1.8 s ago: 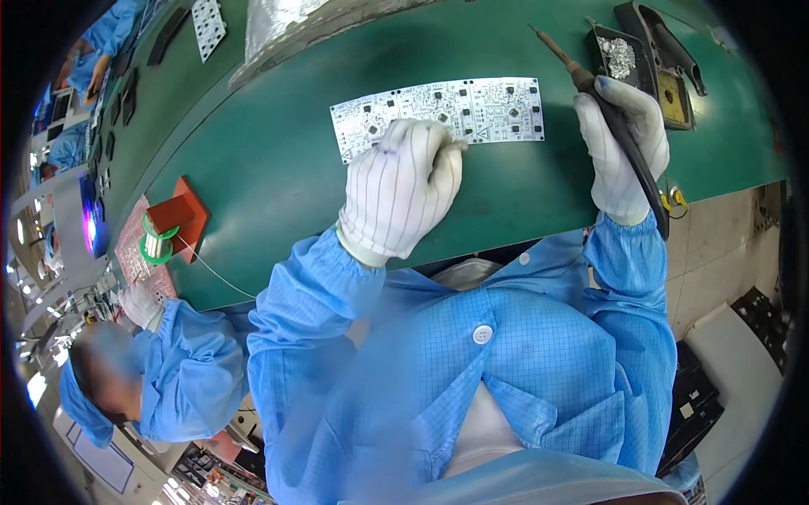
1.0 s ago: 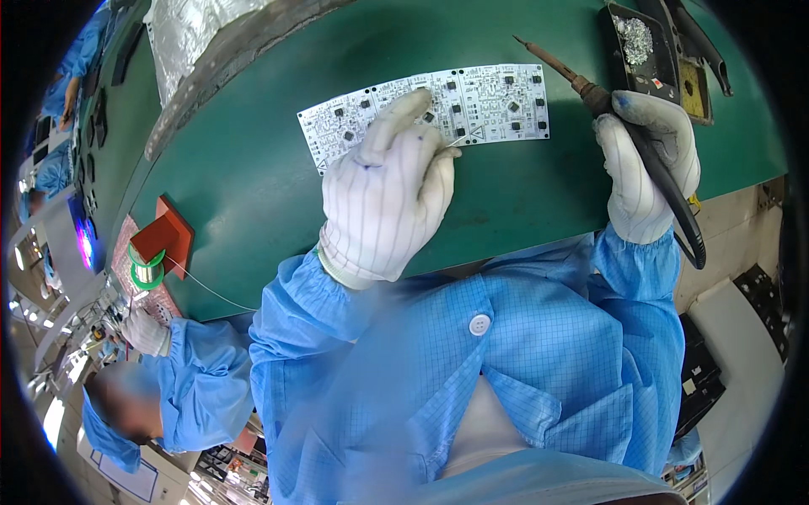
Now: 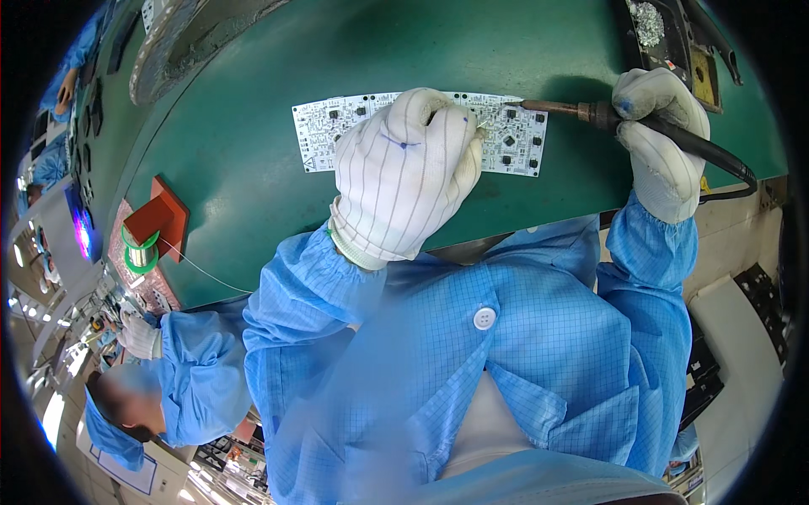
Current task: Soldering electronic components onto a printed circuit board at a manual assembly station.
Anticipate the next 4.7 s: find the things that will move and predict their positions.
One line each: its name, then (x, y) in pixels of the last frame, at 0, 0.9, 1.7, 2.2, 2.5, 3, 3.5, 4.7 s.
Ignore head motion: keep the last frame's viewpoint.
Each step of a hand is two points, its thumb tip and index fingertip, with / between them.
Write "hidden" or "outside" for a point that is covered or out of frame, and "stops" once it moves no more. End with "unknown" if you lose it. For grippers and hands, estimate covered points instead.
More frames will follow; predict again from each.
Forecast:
soldering iron with black handle: (635, 120) (629, 116) (626, 119) (637, 145) (650, 152) (721, 147) (718, 133) (574, 209)
white circuit board panel with orange back: (421, 129) (421, 129) (423, 137) (416, 147) (426, 150) (468, 106) (470, 111) (448, 101)
thin solder wire: (205, 271) (202, 278) (469, 107) (494, 114) (511, 89) hidden hidden (199, 295)
left hand: (462, 136)/(457, 123) (465, 136)/(460, 122) (466, 115)/(477, 67) (481, 148)/(479, 105) (489, 150)/(490, 108) (540, 81)/(523, 49) (528, 78)/outside (431, 151)/(417, 146)
right hand: (628, 137)/(633, 112) (623, 123)/(625, 100) (603, 122)/(608, 107) (624, 166)/(627, 133) (640, 179)/(644, 144) (710, 135)/(722, 131) (709, 131)/(716, 124) (546, 202)/(560, 186)

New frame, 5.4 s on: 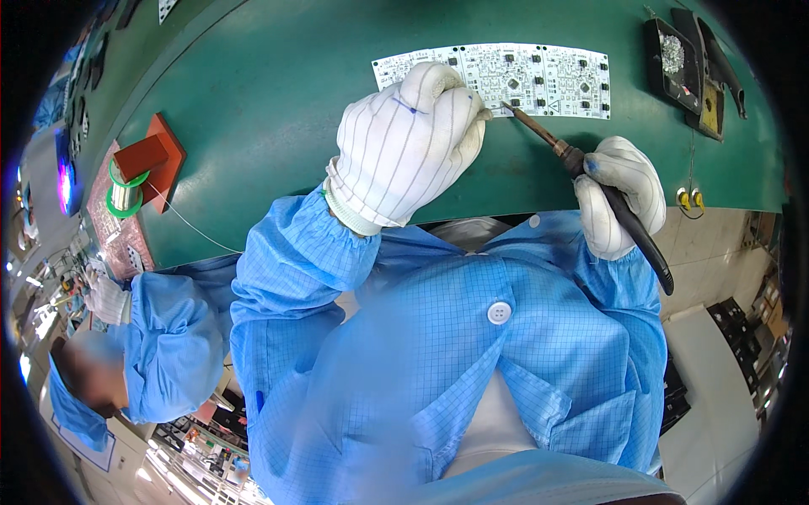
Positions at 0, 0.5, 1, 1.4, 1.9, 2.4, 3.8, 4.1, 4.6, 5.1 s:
soldering iron with black handle: (598, 186) (707, 153) (662, 96) (618, 143) (511, 206) (514, 203) (691, 118) stops
white circuit board panel with orange back: (496, 81) (496, 81) (496, 81) (496, 81) (496, 81) (496, 81) (541, 53) (551, 57) (540, 51) (537, 41)
thin solder wire: (192, 226) (180, 230) (182, 231) (180, 231) (179, 235) (181, 234) (178, 256) stops
left hand: (471, 119)/(464, 106) (363, 69)/(364, 63) (349, 57)/(342, 55) (369, 73)/(361, 73) (381, 115)/(380, 104) (389, 105)/(386, 97) (382, 70)/(353, 52) (382, 75)/(346, 61) (375, 76)/(333, 67) (383, 81)/(337, 74)
right hand: (581, 180)/(592, 165) (707, 170)/(714, 163) (643, 86)/(652, 77) (606, 141)/(618, 122) (497, 190)/(500, 184) (505, 190)/(507, 182) (672, 104)/(684, 84) (675, 107)/(690, 89) (671, 102)/(685, 86) (668, 109)/(688, 87)

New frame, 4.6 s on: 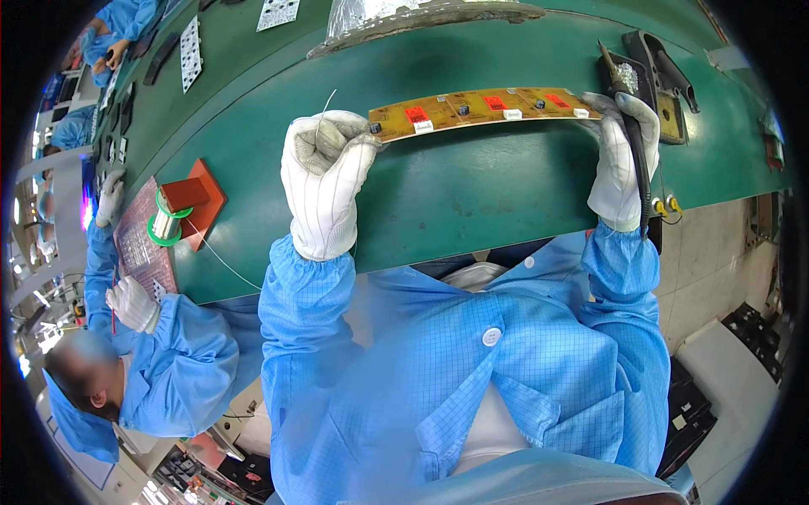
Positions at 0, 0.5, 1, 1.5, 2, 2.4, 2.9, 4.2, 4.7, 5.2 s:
soldering iron with black handle: (628, 124) (631, 122) (626, 112) (607, 107) (578, 126) (572, 130) (589, 132) hidden hidden hidden
white circuit board panel with orange back: (485, 106) (482, 99) (469, 94) (458, 132) (336, 192) (259, 51) hidden outside stops
white circuit board panel with orange back: hidden hidden hidden hidden hidden hidden hidden outside outside (698, 66)
thin solder wire: (220, 258) (221, 262) (211, 255) (203, 249) (212, 168) (264, 172) (222, 225) (246, 228) (249, 221) (234, 225)
left hand: (372, 140)/(344, 133) (378, 143)/(347, 138) (366, 141)/(334, 140) (346, 127)/(342, 137) (233, 203)/(236, 196) (206, 98)/(205, 96) (313, 28)/(299, 36) (337, 11)/(328, 10) (346, 12)/(334, 6) (302, 1)/(306, 3)
right hand: (608, 117)/(619, 98) (606, 124)/(621, 98) (599, 122)/(619, 94) (580, 114)/(597, 87) (556, 118)/(560, 103) (552, 121)/(556, 110) (565, 119)/(572, 108) unknown

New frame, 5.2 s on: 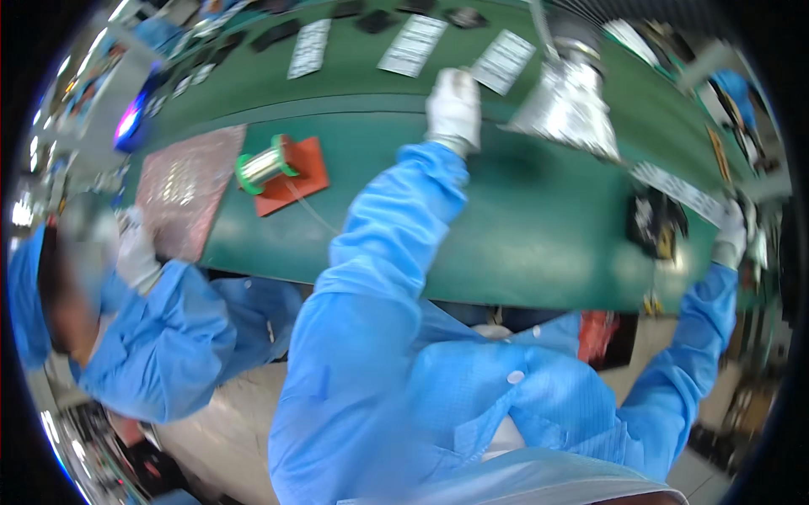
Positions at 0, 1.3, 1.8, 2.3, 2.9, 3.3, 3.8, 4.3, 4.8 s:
soldering iron with black handle: (743, 212) (651, 259) (624, 251) (624, 252) (591, 297) (585, 295) (596, 294) (651, 248) (563, 263)
white circuit board panel with orange back: (679, 192) (507, 235) (508, 238) (497, 238) (497, 238) (497, 238) (497, 238) (504, 232) (509, 205)
thin solder wire: (313, 212) (386, 229) (415, 225) (431, 225) (394, 221) (385, 220) (409, 221) (342, 231) (343, 215)
left hand: (467, 74)/(462, 74) (510, 239)/(503, 232) (520, 231)/(526, 224) (527, 236)/(534, 229) (520, 257)/(526, 247) (517, 257)/(521, 247) (518, 246)/(524, 239) (478, 254)/(465, 232) (490, 223)/(492, 213)
right hand: (726, 198)/(731, 188) (646, 257)/(655, 252) (616, 249)/(624, 241) (618, 253)/(625, 245) (577, 300)/(592, 287) (576, 297)/(588, 283) (590, 295)/(601, 285) (643, 250)/(648, 245) (556, 264)/(561, 249)

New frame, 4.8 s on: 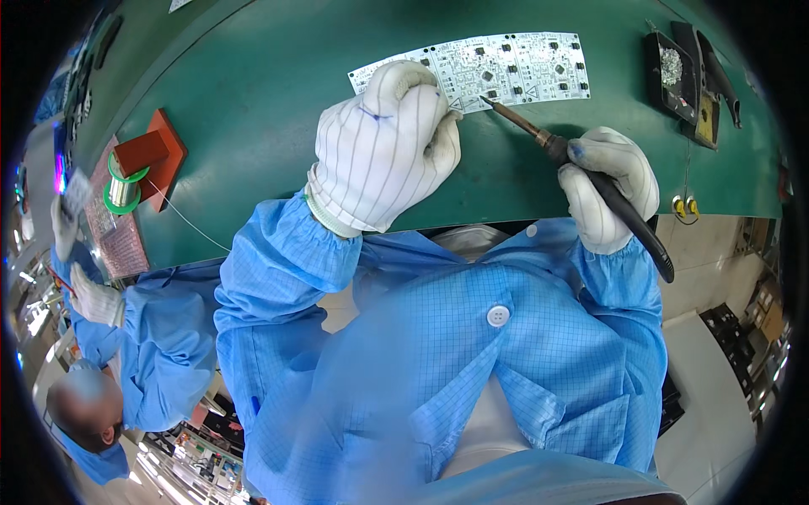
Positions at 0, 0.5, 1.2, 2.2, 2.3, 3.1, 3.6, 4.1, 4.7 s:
soldering iron with black handle: (584, 174) (580, 168) (597, 160) (593, 158) (586, 159) (555, 171) (680, 144) (660, 111) (642, 93)
white circuit board panel with orange back: (473, 74) (474, 76) (470, 74) (499, 64) (503, 62) (505, 62) (505, 62) (504, 61) (480, 45)
left hand: (440, 113)/(435, 99) (445, 119)/(437, 103) (358, 81)/(333, 84) (407, 95)/(375, 84) (403, 82)/(383, 74) (421, 113)/(407, 101) (386, 76)/(374, 78) (400, 83)/(371, 78) (321, 41)/(315, 40)
right hand: (572, 172)/(579, 151) (558, 171)/(571, 146) (580, 160)/(591, 140) (580, 157)/(590, 137) (570, 157)/(583, 137) (531, 171)/(543, 147) (674, 148)/(682, 140) (645, 71)/(647, 52) (605, 76)/(625, 57)

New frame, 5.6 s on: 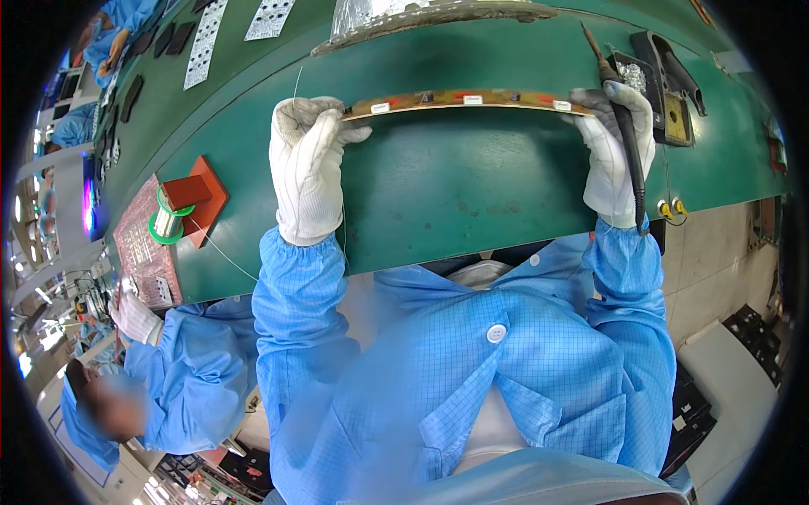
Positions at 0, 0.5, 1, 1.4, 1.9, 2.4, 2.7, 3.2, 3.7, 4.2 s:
soldering iron with black handle: (619, 111) (549, 150) (577, 135) (578, 137) (571, 134) (571, 156) (572, 169) (577, 169) (674, 170) (584, 168)
white circuit board panel with orange back: (465, 100) (409, 161) (406, 162) (406, 162) (406, 162) (408, 179) (403, 181) (401, 181) (414, 173) (470, 173)
thin solder wire: (222, 252) (232, 259) (248, 272) (257, 270) (251, 262) (338, 255) (338, 253) (334, 254) (343, 255) (257, 247)
left hand: (330, 115)/(319, 106) (325, 144)/(331, 136) (443, 164)/(434, 163) (453, 164)/(441, 163) (448, 147)/(418, 139) (453, 176)/(448, 144) (449, 178)/(447, 146) (448, 176)/(449, 146) (463, 169)/(456, 136) (509, 191)/(525, 169)
right hand: (584, 116)/(604, 86) (531, 150)/(535, 131) (558, 143)/(557, 128) (551, 148)/(554, 138) (548, 146)/(552, 135) (556, 168)/(553, 146) (553, 189)/(549, 162) (559, 193)/(558, 165) (665, 160)/(673, 151) (562, 174)/(566, 151)

